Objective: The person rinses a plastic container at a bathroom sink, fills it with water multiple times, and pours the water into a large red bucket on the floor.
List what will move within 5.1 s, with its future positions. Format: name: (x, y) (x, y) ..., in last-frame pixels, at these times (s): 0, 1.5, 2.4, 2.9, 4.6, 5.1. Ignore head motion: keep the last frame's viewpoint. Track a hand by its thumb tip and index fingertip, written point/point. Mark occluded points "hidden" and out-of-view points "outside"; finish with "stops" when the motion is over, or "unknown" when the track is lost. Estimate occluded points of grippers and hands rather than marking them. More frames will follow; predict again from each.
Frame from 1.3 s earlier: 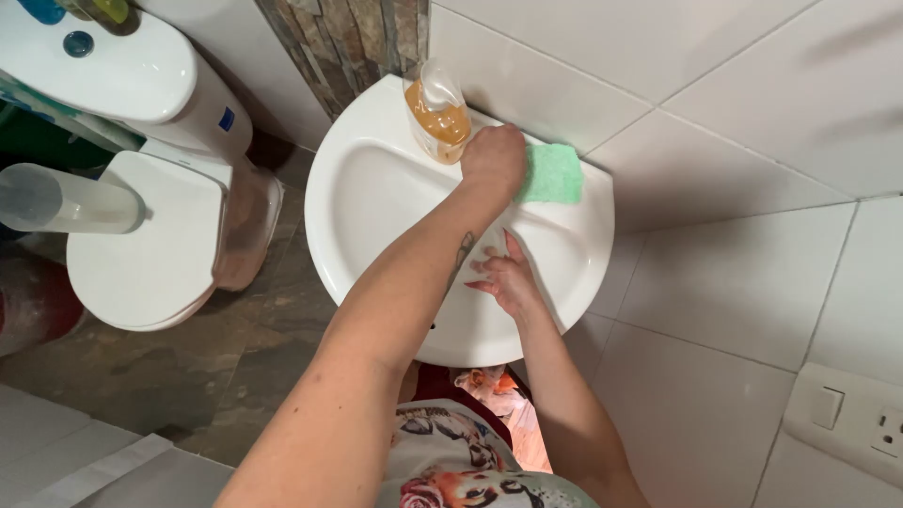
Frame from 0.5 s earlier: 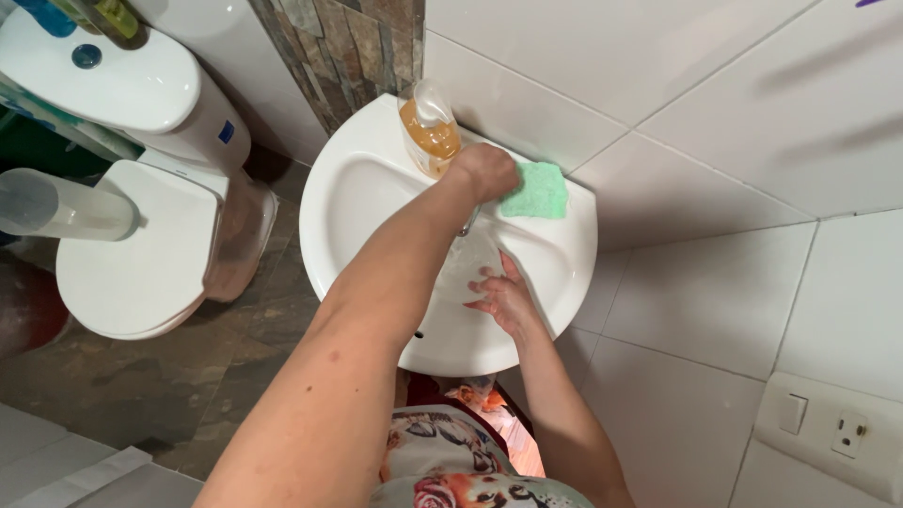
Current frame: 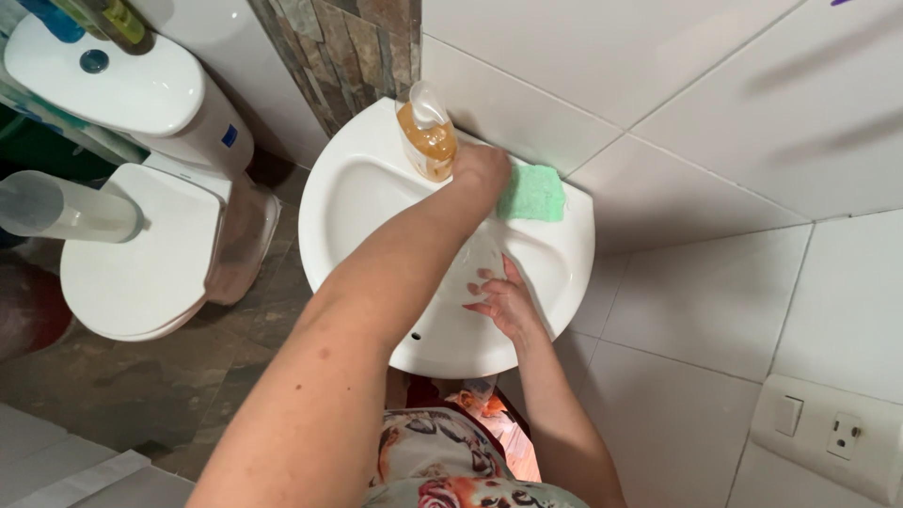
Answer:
clear round plastic container: (470, 272) (448, 287) (8, 241) outside (24, 192) (2, 202)
black round bucket lid: hidden hidden (10, 161) (10, 161) hidden (71, 239)
left hand: (488, 177)/(490, 172) (480, 212)/(490, 193) outside outside unknown
right hand: (485, 288)/(497, 249) (467, 299)/(473, 259) (35, 253)/(31, 217) outside (28, 199)/(39, 174) (11, 204)/(11, 179)

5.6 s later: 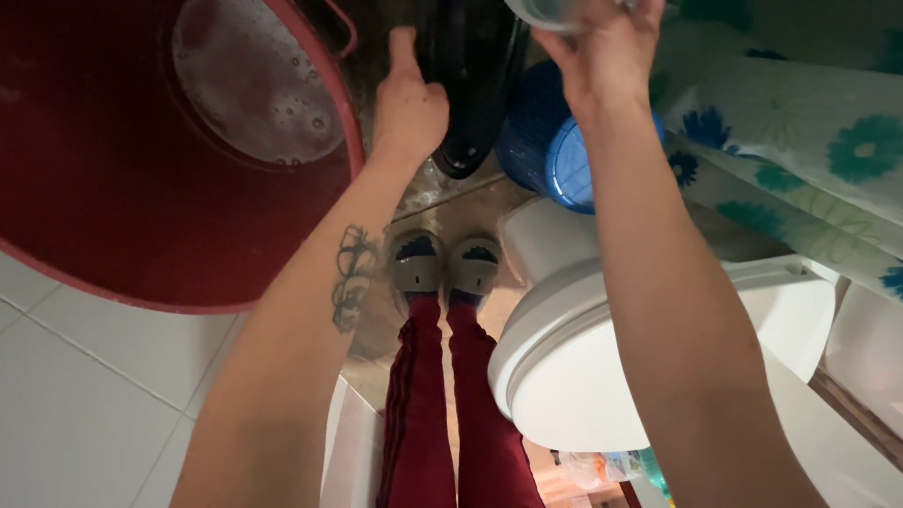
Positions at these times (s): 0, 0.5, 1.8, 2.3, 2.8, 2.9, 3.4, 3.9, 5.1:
clear round plastic container: (562, 4) (535, 85) (504, 110) (527, 66) (638, 53) (664, 50) (693, 96) (754, 103) (786, 156)
black round bucket lid: (473, 71) (458, 82) (452, 92) (457, 92) (481, 83) (484, 83) (514, 86) (462, 83) (641, 70)
left hand: (425, 86)/(410, 27) (426, 82)/(410, 16) (435, 54)/(425, 21) (427, 49)/(421, 11) (426, 66)/(448, 25) (428, 56)/(452, 25) (511, 71)/(517, 31) (520, 136)/(537, 123) (585, 200)/(635, 147)
right hand: (589, 5)/outside (552, 128)/(596, 66) (530, 147)/(547, 67) (541, 97)/(591, 15) unknown

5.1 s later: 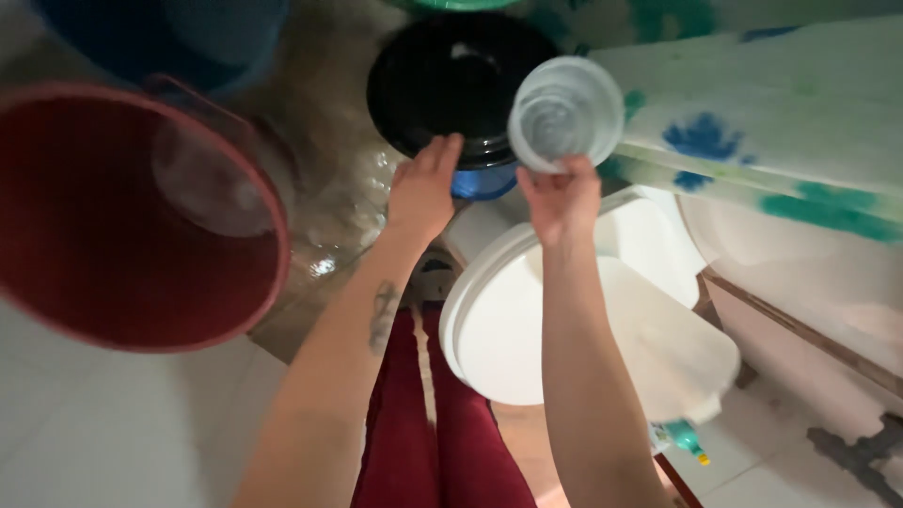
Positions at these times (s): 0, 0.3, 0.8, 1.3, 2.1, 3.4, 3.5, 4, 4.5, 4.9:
clear round plastic container: (566, 116) (574, 211) outside outside outside outside stops
black round bucket lid: (463, 87) (464, 116) (464, 116) (464, 116) hidden hidden hidden hidden hidden hidden
left hand: (444, 188)/(459, 140) (438, 263)/(431, 190) outside outside outside outside outside outside stops
right hand: (570, 159)/(566, 147) (597, 267)/(602, 228) outside outside outside outside outside outside outside outside

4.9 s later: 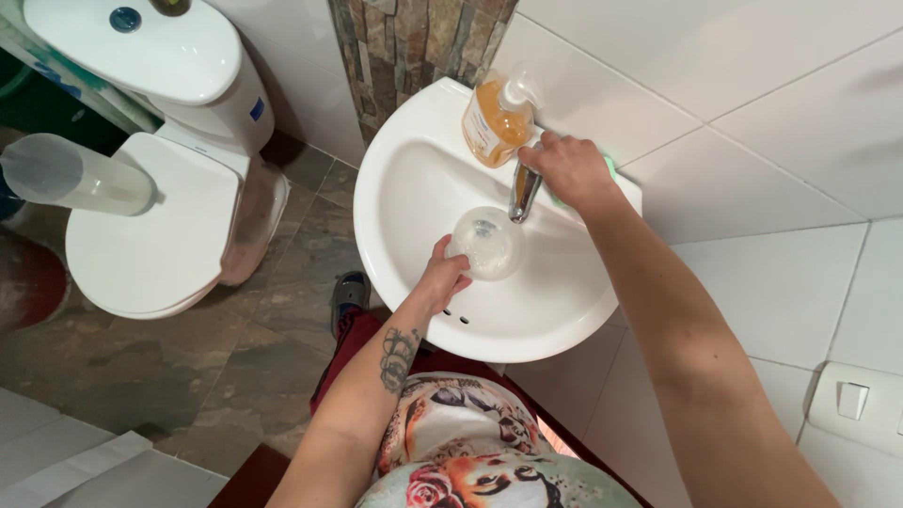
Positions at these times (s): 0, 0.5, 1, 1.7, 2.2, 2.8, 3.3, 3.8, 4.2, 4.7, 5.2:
clear round plastic container: (487, 244) (486, 243) (488, 243) (488, 243) (487, 242) (491, 243) (493, 244) (493, 244) (489, 250) (464, 246) (199, 235)
left hand: (468, 265)/(450, 238) (468, 265)/(451, 238) (468, 265)/(451, 237) (470, 265)/(449, 236) (471, 263)/(448, 235) (472, 265)/(455, 235) (475, 264)/(455, 236) (472, 265)/(454, 235) (470, 267)/(453, 236) (434, 268)/(421, 235) (155, 277)/(155, 240)
right hand: (545, 167)/(533, 163) (550, 167)/(534, 164) (549, 168)/(534, 163) (550, 166)/(534, 161) (554, 163)/(533, 159) (556, 165)/(532, 163) (546, 184)/(534, 151) (527, 174)/(552, 151) (525, 153)/(557, 151) (536, 182)/(548, 183) (231, 241)/(236, 220)

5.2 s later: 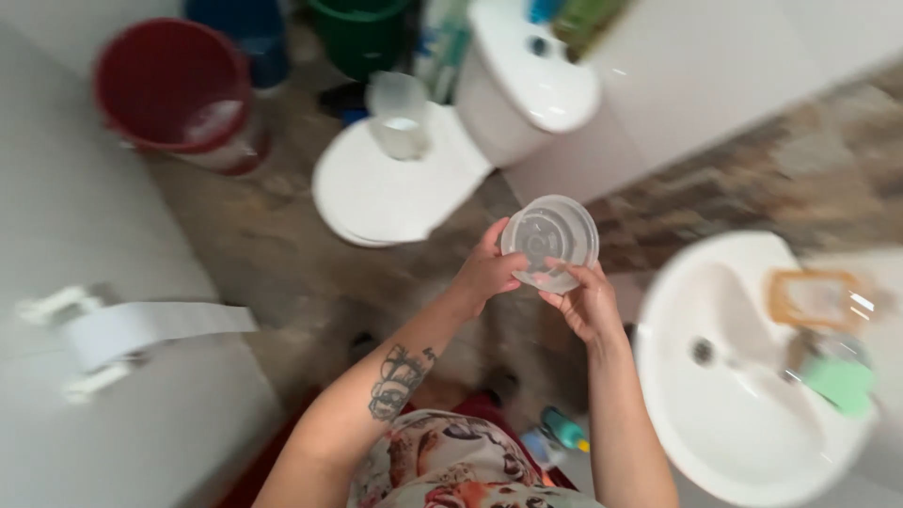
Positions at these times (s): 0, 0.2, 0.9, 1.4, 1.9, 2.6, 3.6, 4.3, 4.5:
clear round plastic container: (550, 243) (447, 190) (344, 118) (352, 133) (353, 131) (384, 122) (389, 115) (358, 104) (327, 99)
left hand: (523, 259)/(507, 223) (417, 198)/(404, 178) (284, 134)/(287, 138) (291, 128)/(293, 128) (296, 128)/(300, 128) (310, 128)/(314, 129) (313, 126)/(317, 128) (309, 108)/(315, 119) (308, 87)/(303, 92)
right hand: (572, 262)/(567, 244) (468, 222)/(467, 198) (343, 131)/(360, 125) (349, 143)/(367, 139) (348, 140)/(367, 139) (383, 125)/(394, 130) (394, 97)/(413, 124) (368, 97)/(372, 112) (346, 97)/(351, 111)

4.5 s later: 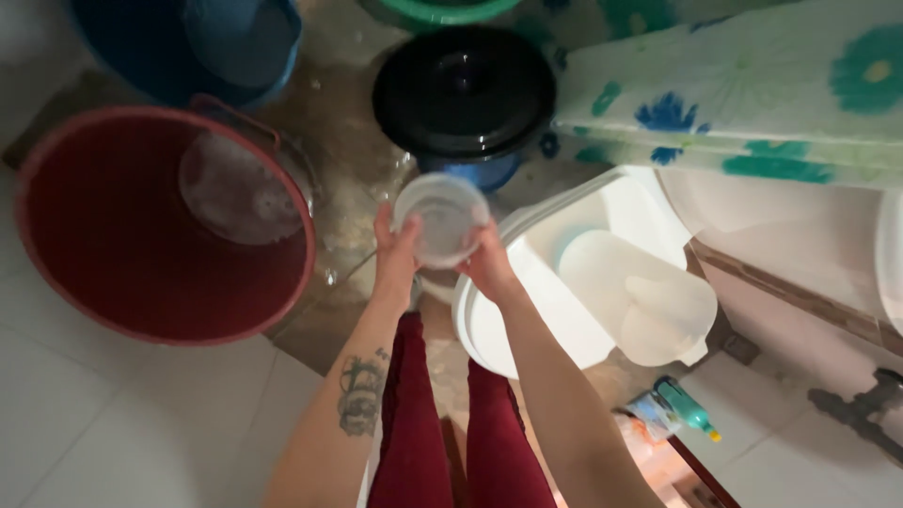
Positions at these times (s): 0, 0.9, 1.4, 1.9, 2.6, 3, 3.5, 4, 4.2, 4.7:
clear round plastic container: (440, 220) (438, 204) (434, 205) (465, 211) (467, 206) (457, 213) (425, 240) (433, 176) (437, 210) (604, 302)
black round bucket lid: (464, 93) (454, 107) (450, 115) (448, 119) (444, 122) (448, 115) (442, 118) stops
left hand: (415, 223)/(392, 206) (423, 213)/(405, 190) (422, 221)/(403, 192) (443, 210)/(418, 179) (444, 202)/(408, 176) (435, 216)/(407, 183) (403, 218)/(378, 212) (378, 240)/(367, 240) (377, 275)/(374, 277) (496, 278)/(487, 264)
right hand: (480, 222)/(469, 209) (504, 129)/(505, 116) (513, 133)/(505, 120) (515, 134)/(501, 122) (521, 138)/(502, 134) (535, 126)/(538, 121) (451, 224)/(438, 227) (440, 204)/(415, 207) (449, 235)/(427, 233) (620, 352)/(628, 304)

